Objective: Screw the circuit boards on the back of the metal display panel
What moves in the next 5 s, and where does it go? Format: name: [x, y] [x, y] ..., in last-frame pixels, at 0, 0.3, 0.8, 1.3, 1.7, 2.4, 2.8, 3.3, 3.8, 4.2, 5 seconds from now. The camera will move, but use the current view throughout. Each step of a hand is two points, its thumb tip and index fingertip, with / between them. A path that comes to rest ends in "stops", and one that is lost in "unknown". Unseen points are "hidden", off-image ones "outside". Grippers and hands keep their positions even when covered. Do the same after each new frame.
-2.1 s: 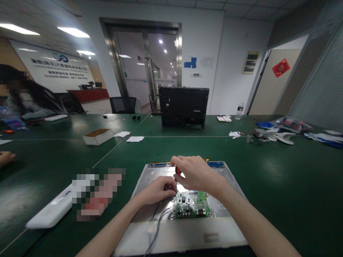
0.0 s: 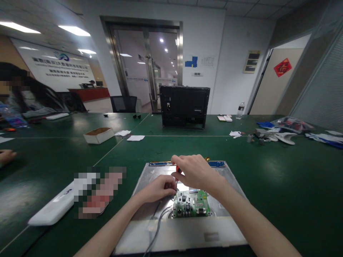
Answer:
orange and black screwdriver: [178, 171] [179, 171] [178, 171] [181, 168] [180, 169] [179, 172] [179, 171] [178, 172] [180, 169] [185, 164] [188, 163]
left hand: [175, 194]/[174, 194] [175, 194]/[175, 193] [174, 193]/[175, 193] [175, 193]/[176, 193] [175, 193]/[175, 193] [175, 194]/[176, 193] [175, 193]/[176, 193] [175, 194]/[176, 195] [175, 194]/[176, 194] [171, 180]/[173, 180] [170, 182]/[171, 183]
right hand: [175, 173]/[176, 167] [176, 173]/[176, 167] [176, 172]/[175, 167] [177, 169]/[178, 162] [177, 171]/[176, 165] [180, 176]/[173, 168] [180, 174]/[174, 167] [177, 172]/[174, 166] [178, 171]/[176, 163] [183, 165]/[181, 157] [186, 165]/[184, 157]

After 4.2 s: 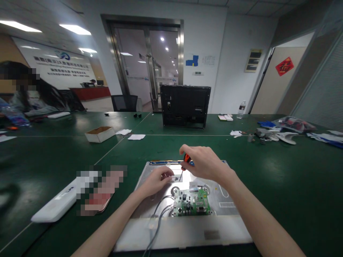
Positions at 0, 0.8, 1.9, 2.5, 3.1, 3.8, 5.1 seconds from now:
orange and black screwdriver: [185, 163] [188, 162] [189, 164] [189, 165] [188, 166] [185, 179] [176, 195]
left hand: [172, 179]/[173, 178] [170, 180]/[171, 181] [173, 212]/[175, 217] [171, 212]/[178, 216] [172, 212]/[177, 216] [170, 212]/[175, 217] [172, 214]/[178, 215]
right hand: [183, 164]/[182, 156] [186, 164]/[185, 156] [185, 168]/[184, 161] [185, 169]/[185, 162] [185, 170]/[184, 163] [181, 186]/[175, 176] [175, 201]/[171, 197]

